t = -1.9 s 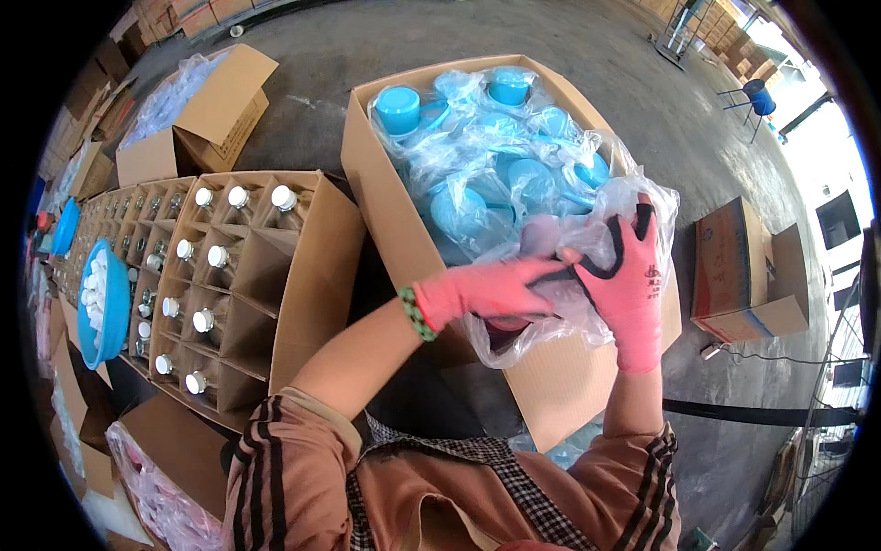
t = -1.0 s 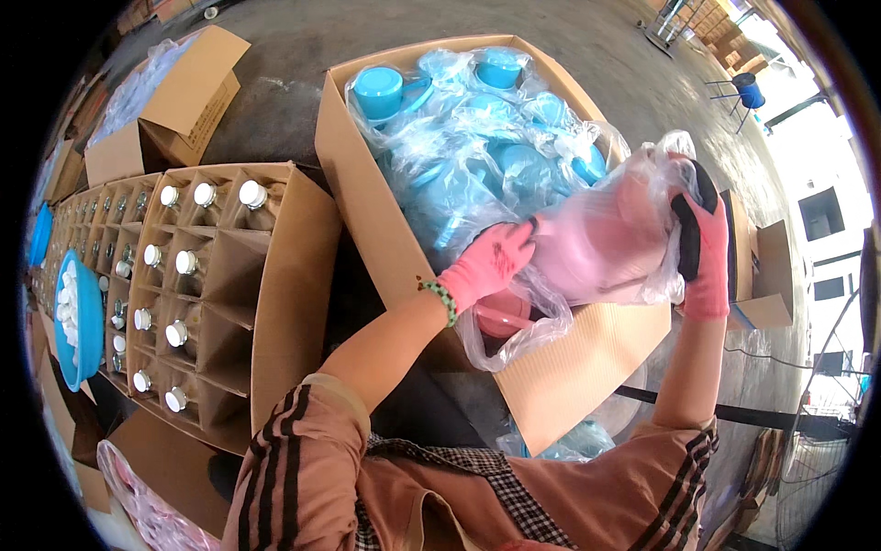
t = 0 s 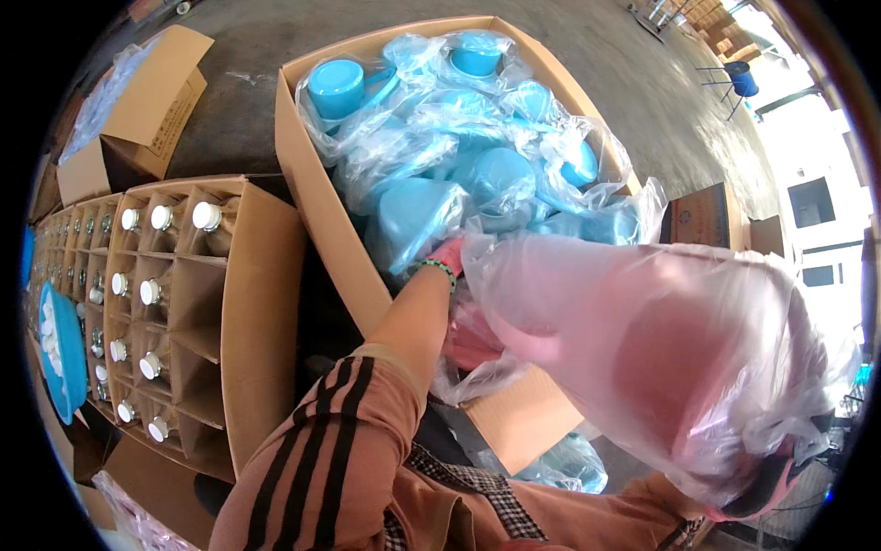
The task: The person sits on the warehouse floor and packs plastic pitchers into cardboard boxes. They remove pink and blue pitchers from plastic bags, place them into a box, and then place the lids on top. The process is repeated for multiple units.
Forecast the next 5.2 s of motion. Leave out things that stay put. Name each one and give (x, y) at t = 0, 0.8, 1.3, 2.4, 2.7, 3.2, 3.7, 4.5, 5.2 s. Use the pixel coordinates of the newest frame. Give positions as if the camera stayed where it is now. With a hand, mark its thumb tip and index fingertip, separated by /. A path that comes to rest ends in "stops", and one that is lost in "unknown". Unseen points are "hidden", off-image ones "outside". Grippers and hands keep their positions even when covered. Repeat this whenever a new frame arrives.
pink pitcher in clear plastic bag: (647, 344) (672, 357) (572, 270) (546, 286) stops
light blue pitcher body: (564, 466) (564, 466) (564, 466) (564, 466) (557, 482) (545, 494) outside outside outside
clear plastic bag: (559, 467) (559, 467) (559, 467) (559, 467) (547, 476) (546, 480) outside (126, 542) outside
blue cup-shaped lid: hidden hidden hidden (589, 518) (586, 502) (576, 517) outside hidden outside
left hand: (474, 232)/(486, 236) (468, 185)/(487, 188) (496, 201)/(474, 192) (252, 417)/(230, 394) (251, 408)/(232, 386) (251, 426)/(232, 404) (280, 424)/(249, 392) outside/(166, 537) outside
right hand: (746, 399)/(760, 373) (748, 414)/(767, 383) (649, 263)/(661, 228) (607, 387)/(628, 351) (565, 509)/(610, 477) (594, 479)/(595, 474) unknown

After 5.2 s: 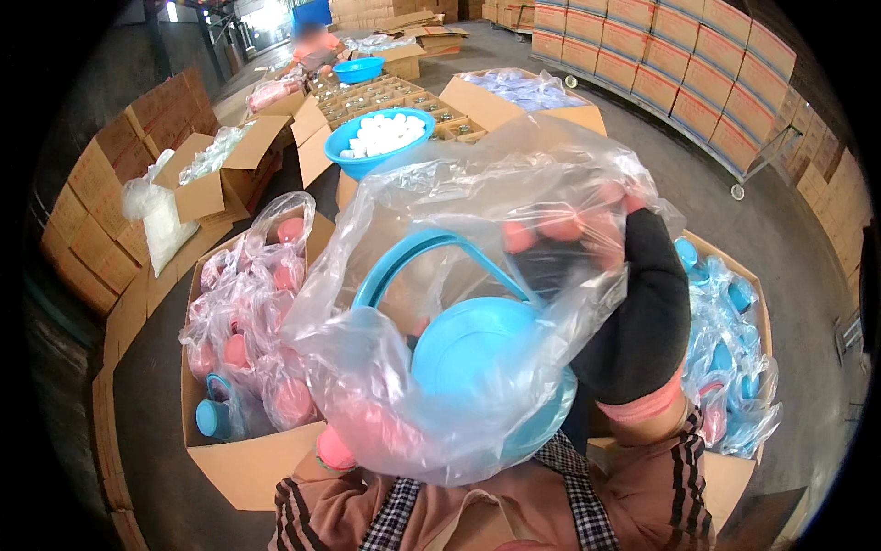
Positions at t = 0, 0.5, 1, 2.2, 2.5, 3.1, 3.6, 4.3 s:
light blue pitcher body: (475, 372) (462, 339) (490, 373) (530, 377) (527, 356) (553, 368) (472, 287) (481, 351)
clear plastic bag: (461, 296) (445, 352) (454, 362) (478, 355) (472, 368) (460, 366) (440, 385) (476, 407)
round blue base cap with black center: hidden hidden hidden hidden hidden (440, 361) (466, 191) (479, 276)
blue cup-shaped lid: (482, 361) (523, 303) (586, 346) (605, 314) (612, 301) (695, 325) hidden hidden
left hand: (423, 407)/(419, 365) (469, 424)/(459, 379) (445, 370)/(441, 342) (478, 362)/(476, 337) (473, 352)/(462, 335) (420, 363)/(420, 346) (459, 430)/(461, 418) (501, 334)/(495, 284)
right hand: (648, 206)/(591, 198) (551, 367)/(560, 305) (571, 384)/(567, 360) (559, 391)/(552, 335) (546, 395)/(551, 361) (569, 320)/(562, 300) (488, 372)/(500, 340) (532, 255)/(508, 259)

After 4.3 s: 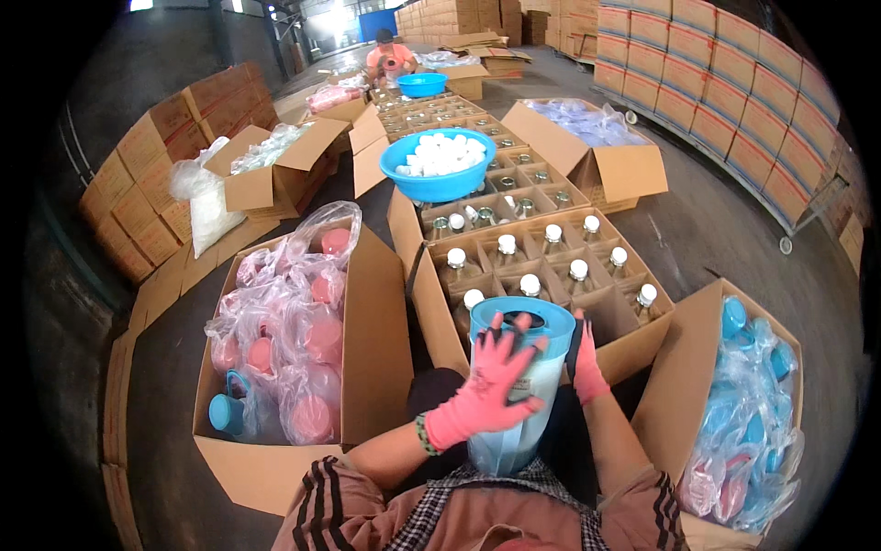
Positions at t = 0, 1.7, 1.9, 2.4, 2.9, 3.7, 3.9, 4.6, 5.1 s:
round blue base cap with black center: (522, 325) (528, 288) (523, 290) (461, 276) (467, 284) (460, 280) (468, 280) (381, 279) (379, 297)
silver glass liner with white stopper: (641, 304) (641, 304) (641, 304) (641, 304) (635, 307) (631, 304) (632, 306) (545, 190) (506, 263)
left hand: (536, 391)/(539, 339) (505, 360)/(479, 307) (502, 347)/(479, 304) (436, 295)/(452, 289) (439, 297)/(452, 297) (436, 296)/(450, 293) (443, 297)/(457, 294) (425, 264)/(454, 246) (404, 277)/(441, 278)
right hand: (579, 307)/(554, 307) (533, 295)/(538, 264) (549, 288)/(514, 287) (641, 286)/(654, 283) (627, 309)/(640, 292) (623, 303)/(640, 294) (628, 295)/(641, 285) (670, 254)/(657, 257) (561, 278)/(544, 286)

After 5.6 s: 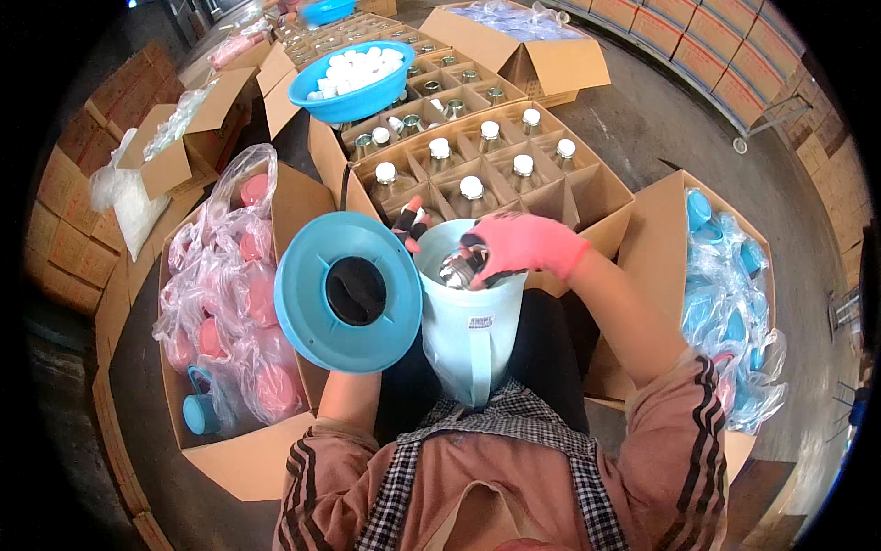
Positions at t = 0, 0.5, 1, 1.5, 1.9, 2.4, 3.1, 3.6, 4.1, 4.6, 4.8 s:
light blue pitcher body: (471, 324) (473, 330) (476, 336) (475, 342) (478, 307) (472, 314) (471, 322) (475, 316) (472, 321) (450, 328) (446, 330)
round blue base cap with black center: (350, 292) (466, 212) (471, 266) (464, 260) (465, 219) (461, 227) (465, 233) (464, 236) (495, 227) (468, 240) (459, 247)
silver glass liner with white stopper: (461, 266) (471, 284) hidden hidden hidden hidden hidden hidden hidden hidden hidden
left hand: (353, 254)/(401, 242) (422, 266)/(404, 172) (435, 336)/(413, 240) (450, 335)/(408, 251) (390, 241)/(396, 196) (386, 221)/(405, 203) (436, 305)/(426, 239) (461, 319)/(438, 258) (476, 243)/(448, 206) (412, 227)/(401, 208) (419, 245)/(398, 215)
right hand: (480, 287)/(477, 254) (546, 143)/(492, 160) (528, 238)/(502, 221) (494, 332)/(521, 230) (549, 198)/(526, 184) (524, 194)/(491, 186) (511, 292)/(505, 232) (523, 247)/(527, 187) (560, 185)/(527, 188) (535, 211)/(518, 209) (513, 196)/(490, 201)

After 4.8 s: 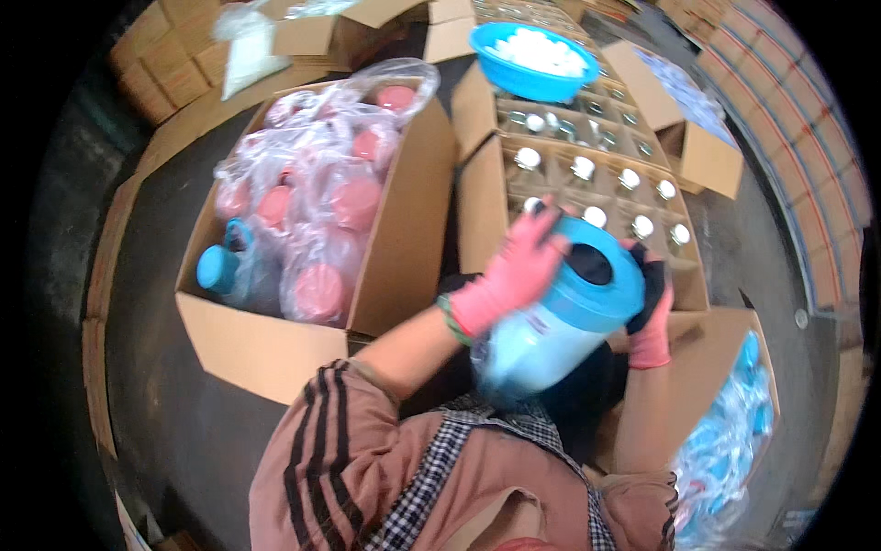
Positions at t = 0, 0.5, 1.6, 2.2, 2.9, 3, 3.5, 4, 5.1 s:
light blue pitcher body: (544, 333) (537, 346) (537, 347) (536, 346) (536, 354) (534, 356) (542, 348) (614, 356) (591, 348)
clear plastic bag: (496, 369) (496, 369) (496, 369) (496, 369) (496, 369) (496, 369) (504, 364) (412, 206) (595, 235)
round blue base cap with black center: (588, 269) (595, 313) (599, 330) (595, 327) (583, 327) (581, 327) (577, 295) (692, 318) (650, 275)
left hand: (565, 246)/(559, 208) (553, 251)/(581, 275) (561, 264)/(587, 281) (558, 258)/(579, 269) (561, 265)/(575, 284) (558, 266)/(574, 283) (535, 267)/(547, 270) (339, 138)/(341, 130) (440, 130)/(433, 67)
right hand: (650, 257)/(629, 247) (607, 330)/(610, 310) (608, 313)/(588, 315) (609, 350)/(592, 338) (597, 421)/(596, 412) (596, 424)/(596, 410) (507, 382)/(502, 371) (604, 427)/(594, 418) (650, 227)/(638, 216)

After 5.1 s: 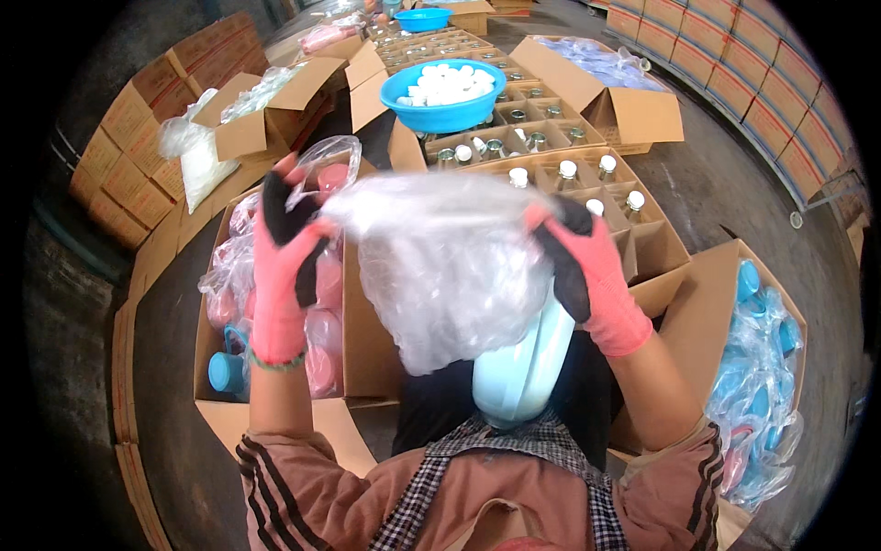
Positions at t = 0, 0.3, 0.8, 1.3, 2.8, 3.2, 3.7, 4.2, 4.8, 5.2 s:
light blue pitcher body: (523, 351) (523, 351) (523, 351) (523, 351) (649, 373) (646, 358) (641, 360) (636, 351) (680, 332) (693, 394)
clear plastic bag: (440, 262) (455, 198) (523, 167) (537, 262) (689, 396) (698, 384) (695, 392) (694, 388) (678, 390) (677, 403)
round blue base cap with black center: (582, 255) (552, 249) (552, 249) (552, 249) hidden hidden hidden hidden (738, 400) (695, 449)
silver glass liner with white stopper: hidden hidden hidden hidden (633, 304) (627, 330) (615, 334) (613, 343) (564, 295) (578, 283)
blue cup-shaped lid: hidden hidden hidden hidden hidden hidden hidden hidden (465, 405) (443, 268)
left hand: (316, 227)/(300, 175) (449, 269)/(456, 258) (441, 192)/(442, 177) (464, 326)/(471, 311) (512, 404)/(510, 400) (520, 409)/(522, 403) (521, 420)/(525, 412) (520, 416)/(523, 407) (509, 405)/(519, 391) (548, 368)/(557, 331)
right hand: (530, 219)/(524, 213) (509, 295)/(500, 268) (606, 228)/(603, 213) (575, 382)/(575, 365) (710, 404)/(723, 384) (702, 398)/(716, 386) (693, 406)/(711, 396) (700, 390)/(711, 393) (651, 419)/(672, 382) (641, 413)/(665, 379)

